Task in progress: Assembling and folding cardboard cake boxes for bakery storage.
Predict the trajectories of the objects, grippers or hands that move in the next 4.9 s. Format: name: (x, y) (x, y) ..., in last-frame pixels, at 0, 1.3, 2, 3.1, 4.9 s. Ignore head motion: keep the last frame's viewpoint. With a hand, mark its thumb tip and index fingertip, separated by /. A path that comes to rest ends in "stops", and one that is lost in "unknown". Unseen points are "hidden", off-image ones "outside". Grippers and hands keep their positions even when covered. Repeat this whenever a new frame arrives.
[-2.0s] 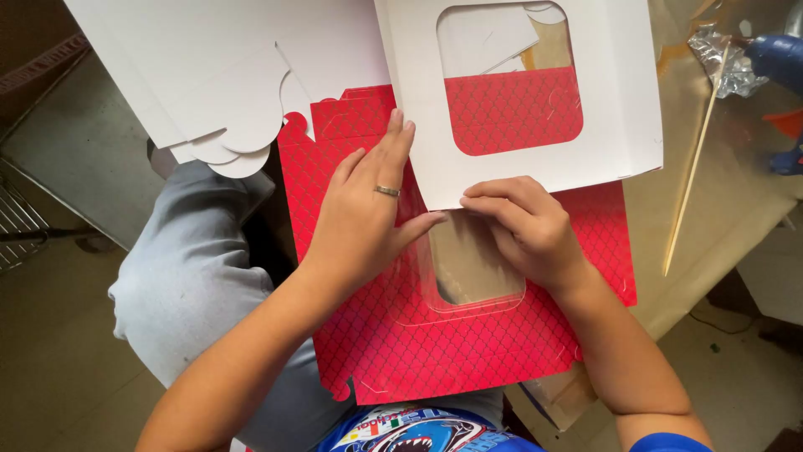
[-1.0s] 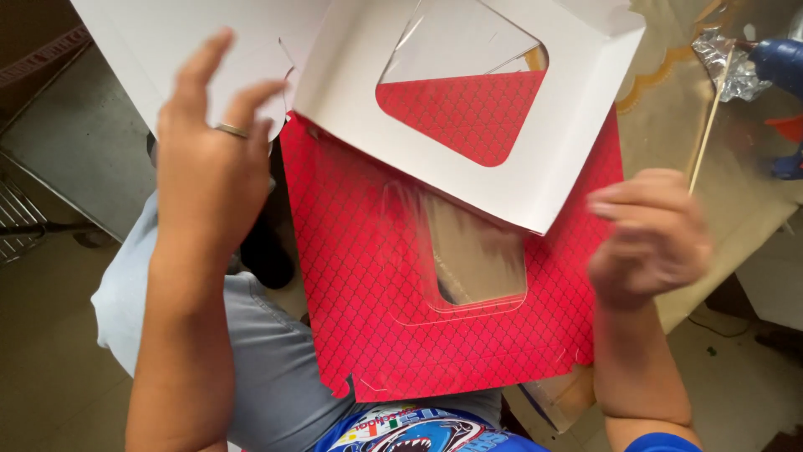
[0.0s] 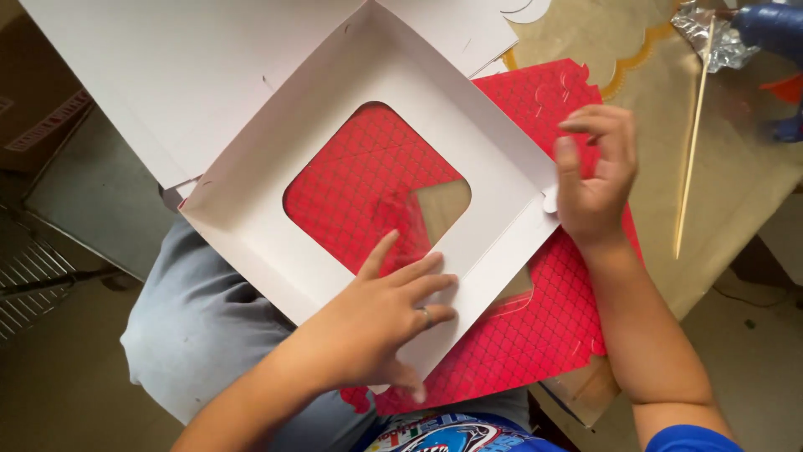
red and white cake box lid with window: (376, 195) (452, 110) (475, 114) (484, 127) (459, 135)
left hand: (418, 398)/(451, 318) (347, 269)/(367, 255) (377, 242)/(375, 231) (385, 242)/(371, 240) (282, 186)/(289, 169)
right hand: (575, 133)/(578, 129) (461, 232)/(447, 225) (451, 234)/(454, 228) (441, 251)/(420, 237) (447, 268)/(450, 261)

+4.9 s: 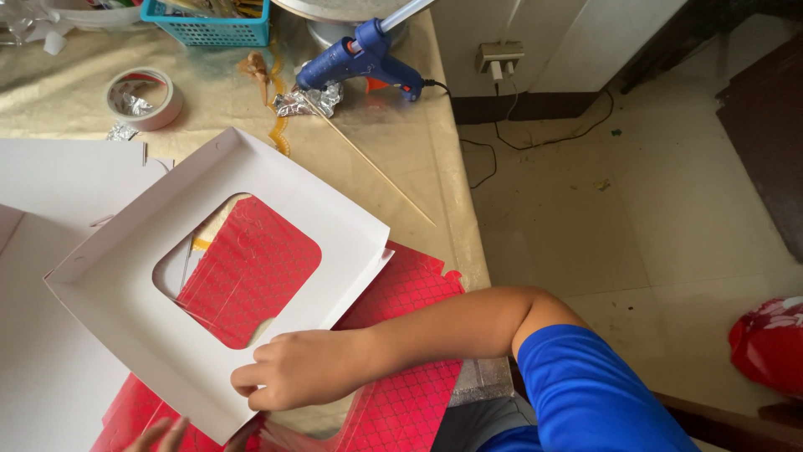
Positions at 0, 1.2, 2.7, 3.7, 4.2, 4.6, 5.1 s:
red and white cake box lid with window: (228, 274) (150, 331) (150, 338) (147, 327) (156, 311) (84, 355) (104, 344)
left hand: (149, 441)/(139, 423) outside/(115, 420) outside outside outside outside outside
right hand: (272, 398)/(269, 391) outside/(213, 446) (219, 443)/(213, 438) (221, 430)/(183, 442) (226, 415)/(194, 427) (208, 422)/(166, 424) (219, 413)/(203, 408)

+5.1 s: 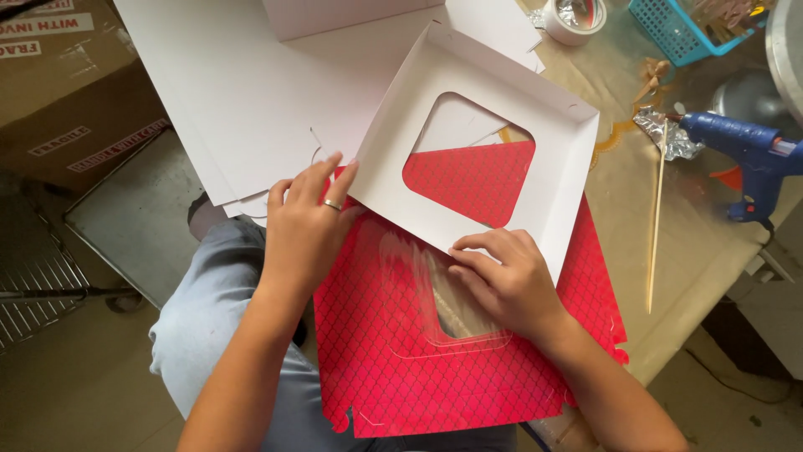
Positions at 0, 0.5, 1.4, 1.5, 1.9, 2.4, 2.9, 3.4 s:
red and white cake box lid with window: (468, 157) (442, 151) (392, 136) (392, 137) (396, 137) (400, 136) (412, 142) (412, 143)
left hand: (355, 211)/(352, 164) (390, 227)/(388, 218) (420, 262)/(410, 250) (421, 262)/(410, 250) (426, 256)/(425, 225) (422, 252)/(423, 214) (420, 254)/(406, 252) (418, 258)/(409, 250)
right hand: (459, 269)/(460, 256) (512, 269)/(505, 251) (485, 275)/(457, 273) (476, 277)/(453, 275) (442, 278)/(445, 253) (443, 274)/(448, 264) (439, 275)/(441, 260) (448, 274)/(449, 245)

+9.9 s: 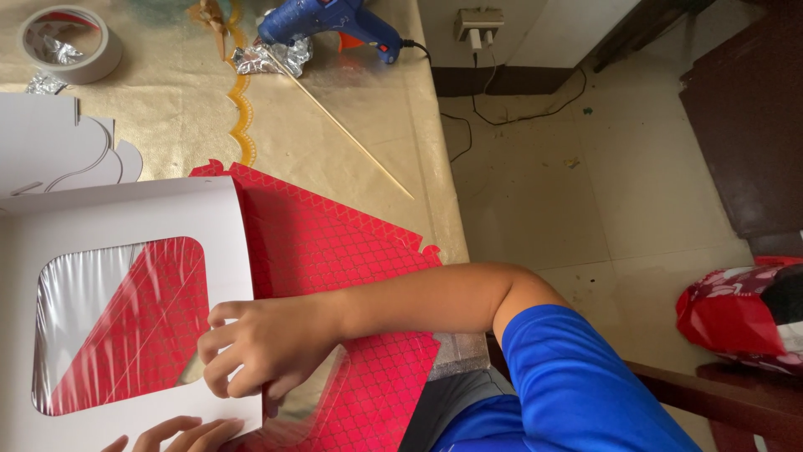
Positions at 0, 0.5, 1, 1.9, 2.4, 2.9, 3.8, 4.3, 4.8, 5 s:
red and white cake box lid with window: (120, 321) (117, 324) (127, 319) (61, 367) (67, 345) (69, 341) (120, 335) (82, 340) (25, 361) outside
right hand: (271, 413)/(248, 399) (268, 407)/(248, 398) (288, 423)/(263, 398) (248, 278)/(294, 276) (211, 300)/(253, 297) (220, 294)/(255, 293) (289, 171)/(298, 210) (204, 212)/(167, 207) (178, 253)/(139, 220) (204, 268)/(150, 201)

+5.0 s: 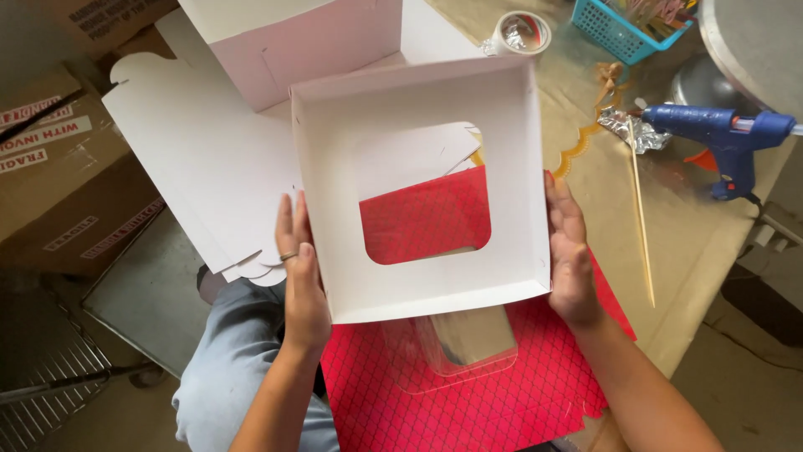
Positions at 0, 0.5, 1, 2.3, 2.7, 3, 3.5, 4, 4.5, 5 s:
red and white cake box lid with window: (422, 193) (423, 189) (393, 173) (386, 169) (387, 170) (387, 169) (386, 169) (391, 169) (582, 91) (684, 67)
white folded cake box base: (301, 35) (301, 35) (301, 35) (301, 35) (301, 35) (301, 35) (301, 35) (301, 35) (301, 35) (310, 5)
left hand: (304, 250)/(276, 197) (323, 232)/(341, 215) (275, 231)/(316, 212) (248, 226)/(352, 202) (251, 228)/(355, 207) (252, 228)/(354, 207) (251, 229)/(349, 206) (268, 226)/(358, 209) (307, 166)/(296, 132) (310, 62)/(323, 57)
right hand: (589, 249)/(555, 178) (548, 243)/(571, 176) (549, 219)/(502, 212) (555, 225)/(508, 207) (556, 225)/(511, 204) (556, 226)/(511, 205) (558, 226)/(512, 206) (564, 225)/(516, 206) (614, 208)/(592, 178) (630, 223)/(660, 200)

